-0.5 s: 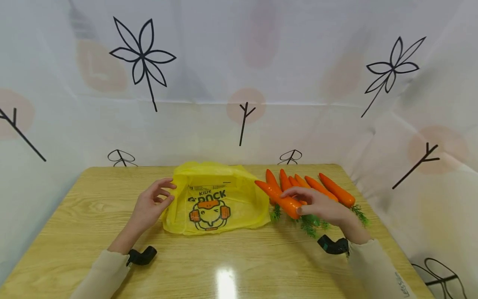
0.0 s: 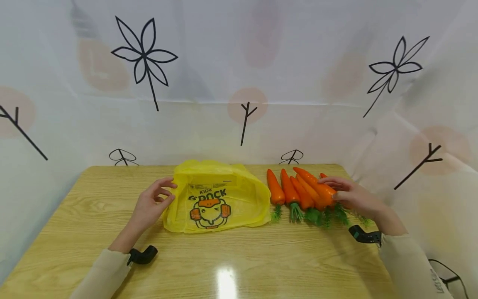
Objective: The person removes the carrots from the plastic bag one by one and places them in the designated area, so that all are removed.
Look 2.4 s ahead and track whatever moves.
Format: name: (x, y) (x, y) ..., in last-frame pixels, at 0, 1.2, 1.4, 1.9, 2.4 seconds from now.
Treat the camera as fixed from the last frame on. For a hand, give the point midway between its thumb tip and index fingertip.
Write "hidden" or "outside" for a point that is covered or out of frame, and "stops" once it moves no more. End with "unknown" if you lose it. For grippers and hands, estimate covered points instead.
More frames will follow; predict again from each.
orange toy carrot: (317, 186) (349, 186) (348, 187) (342, 189) (343, 189)
right hand: (331, 191) (357, 188) (357, 190) (354, 193) (357, 189)

